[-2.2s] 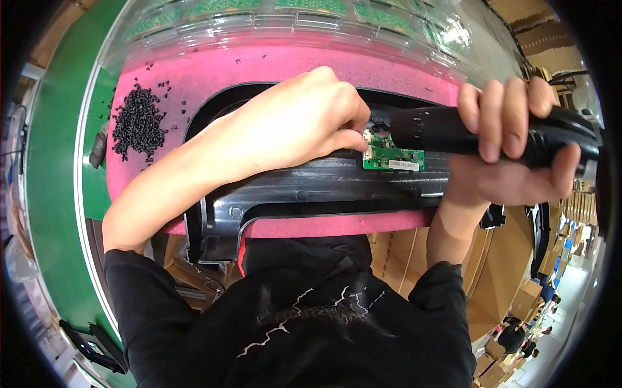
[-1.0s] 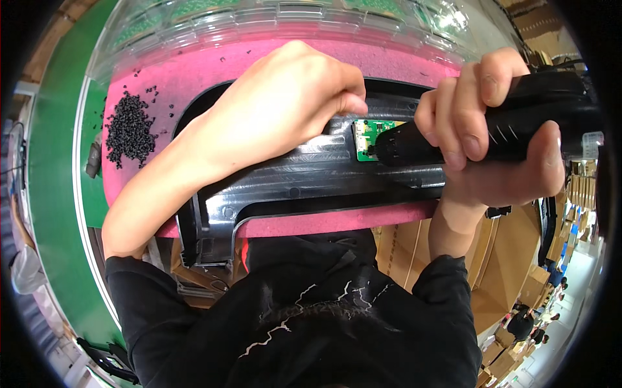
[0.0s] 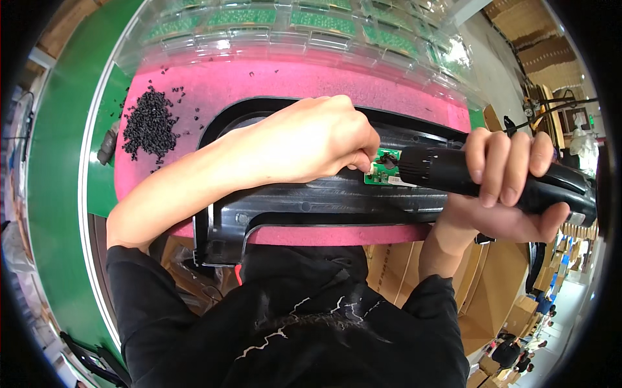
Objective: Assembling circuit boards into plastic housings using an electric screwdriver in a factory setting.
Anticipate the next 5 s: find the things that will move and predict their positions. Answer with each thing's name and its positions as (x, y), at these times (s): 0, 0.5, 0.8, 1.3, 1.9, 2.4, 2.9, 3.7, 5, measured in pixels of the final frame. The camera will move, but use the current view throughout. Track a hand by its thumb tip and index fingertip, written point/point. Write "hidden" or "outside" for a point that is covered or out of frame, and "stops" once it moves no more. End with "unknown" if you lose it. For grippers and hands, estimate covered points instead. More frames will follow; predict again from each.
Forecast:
black electric screwdriver: (486, 177) (507, 184) (517, 181) (520, 173) (479, 103) (464, 105) stops
black plastic housing: (326, 189) (343, 188) (352, 189) (348, 184) (373, 180) (348, 169) hidden (46, 200) (46, 200)
black plastic housing: (535, 260) (535, 260) (535, 260) (535, 260) (535, 260) (533, 244) (530, 236) (467, 183) (364, 185)
green circuit board: (389, 167) (389, 167) (389, 167) (389, 167) (397, 166) (378, 170) hidden (42, 210) (42, 210)
left hand: (370, 169)/(366, 157) (366, 190)/(386, 148) (344, 181)/(374, 146) (341, 173)/(372, 144) (363, 125)/(375, 103) (212, 126)/(219, 107) (28, 187)/(30, 166) (73, 106)/(69, 65) (307, 123)/(305, 113)
right hand: (566, 227)/(542, 172) (566, 231)/(543, 170) (545, 190)/(511, 153) (530, 187)/(497, 146) (516, 113)/(505, 107) (537, 217)/(545, 223) (519, 230)/(524, 228) (444, 216)/(452, 217) outside

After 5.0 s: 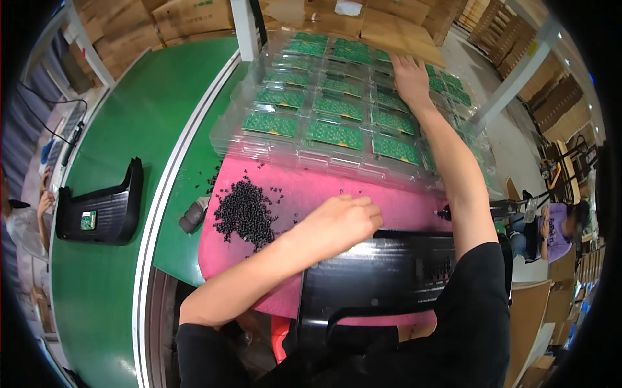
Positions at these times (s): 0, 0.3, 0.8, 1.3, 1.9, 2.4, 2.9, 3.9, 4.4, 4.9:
black electric screwdriver: (491, 210) (491, 210) (491, 210) (491, 210) (491, 210) (491, 210) (479, 193) (469, 271) (472, 293) (486, 308)
black plastic housing: (398, 276) (388, 276) (374, 288) stops
green circuit board: hidden (400, 87) (439, 228) (423, 258) (410, 265) (414, 266) (413, 263) (411, 276) stops
left hand: (366, 234)/(366, 226) (372, 232)/(370, 193) (421, 250)/(434, 230) (397, 276)/(413, 244) (383, 279)/(399, 250) (376, 281)/(407, 243) (379, 283)/(406, 244) (400, 269)/(404, 265) (395, 266)/(402, 259) (402, 268)/(398, 265)
right hand: (399, 71)/(392, 52) (401, 94)/(391, 78) (461, 250)/(492, 212) (441, 277)/(455, 250) (430, 281)/(442, 256) (452, 272)/(473, 236) (508, 194)/(523, 187) (532, 275)/(512, 253) (523, 327)/(522, 295) (510, 359)/(519, 305)

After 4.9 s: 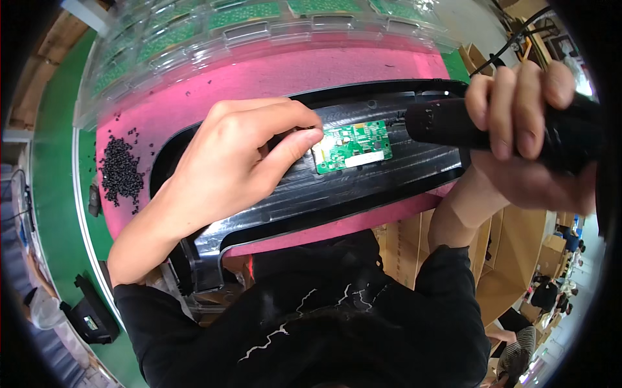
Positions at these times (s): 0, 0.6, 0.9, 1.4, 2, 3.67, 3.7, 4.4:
black electric screwdriver: (501, 126) (497, 134) (496, 150) (488, 133) (480, 99) (428, 228) (429, 225) (428, 147)
green circuit board: (352, 146) (361, 158) (362, 162) (360, 163) (354, 167) (333, 182) stops
left hand: (312, 133)/(306, 133) (310, 187)/(314, 174) (309, 189)/(311, 178) (304, 194)/(303, 186) (309, 193)/(300, 185) (293, 174)/(301, 166) (290, 168)/(297, 162) (306, 194)/(299, 175)
right hand: (585, 232)/(558, 101) (569, 191)/(503, 92) (563, 223)/(503, 112) (558, 175)/(480, 95) (526, 108)/(445, 73) (540, 322)/(532, 210) (541, 321)/(534, 205) (533, 186)/(402, 90)

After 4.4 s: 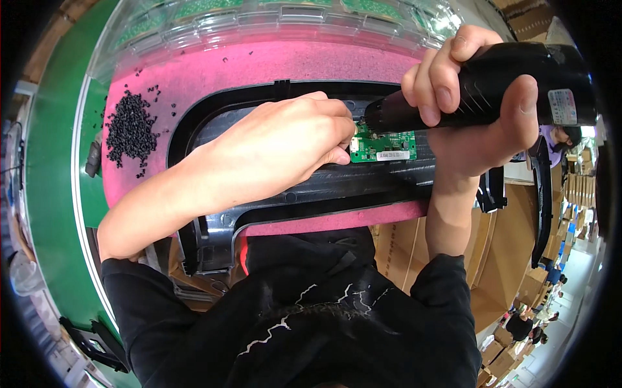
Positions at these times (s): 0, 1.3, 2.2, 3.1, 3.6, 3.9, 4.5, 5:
black electric screwdriver: (476, 92) (479, 144) (460, 144) (472, 155) (478, 115) (483, 118) (491, 170) (505, 183)
left hand: (342, 158)/(335, 139) (351, 144)/(346, 129) (334, 124)/(352, 108) (340, 131)/(320, 123) (322, 138)/(326, 122) (325, 137)/(323, 127) (352, 148)/(353, 133) (363, 177)/(377, 137)
right hand: (553, 109)/(458, 47) (585, 222)/(565, 135) (543, 241)/(483, 120) (513, 266)/(460, 144) (529, 212)/(444, 123) (520, 212)/(430, 123) (579, 271)/(570, 162) (582, 254)/(574, 182)

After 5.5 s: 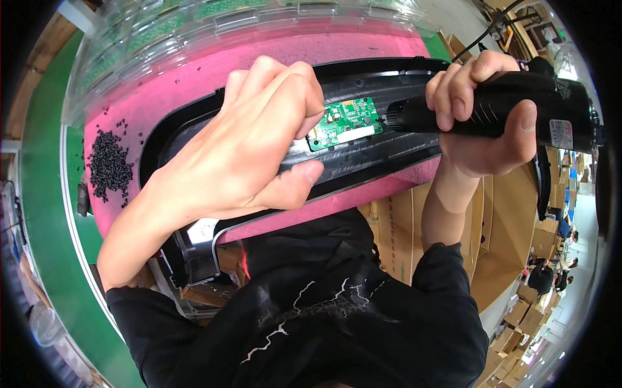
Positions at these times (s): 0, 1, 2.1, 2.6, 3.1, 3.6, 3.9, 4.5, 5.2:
black electric screwdriver: (491, 109) (484, 72) (383, 16) stops
black plastic housing: (306, 155) (306, 155) (92, 84) (39, 255) (45, 286) (52, 321) (58, 335) stops
black plastic housing: (542, 184) (542, 184) (542, 184) (542, 184) (542, 184) (542, 184) (542, 184) (547, 134) (405, 128)
green circuit board: (343, 123) (343, 123) (76, 104) (33, 260) (42, 297) (50, 324) (56, 335) stops
left hand: (321, 173)/(298, 125) (291, 165)/(274, 107) (51, 260)/(34, 246) (53, 297)/(53, 282) (58, 320)/(58, 301) (65, 288)/(49, 295) (77, 241)/(66, 230) (141, 163)/(148, 153) (288, 50)/(281, 39)
right hand: (537, 119)/(480, 62) (509, 81)/(440, 51) unknown

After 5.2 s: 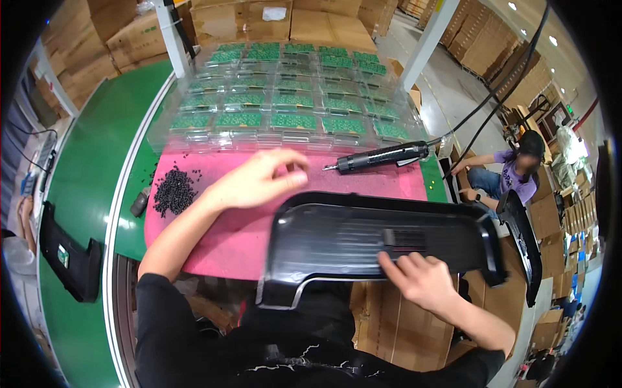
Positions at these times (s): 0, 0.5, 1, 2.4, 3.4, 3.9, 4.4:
black electric screwdriver: (381, 157) (381, 157) (381, 157) (381, 157) (381, 157) (383, 151) (375, 135)
black plastic housing: (374, 242) (323, 244) (321, 244) (307, 240) stops
green circuit board: (336, 62) (336, 62) (340, 46) (331, 227) (327, 219) stops
left hand: (303, 182)/(305, 168) (283, 204)/(276, 192) (281, 207)/(278, 194) (298, 243)/(309, 213) (239, 161)/(238, 146) (200, 171)/(202, 164) (233, 162)/(237, 154)
right hand: (402, 276)/(391, 255) (358, 73)/(355, 53) (346, 62)/(347, 36) (358, 242)/(358, 212) (403, 206)/(410, 177) (422, 123)/(425, 119) (412, 105)/(388, 101)

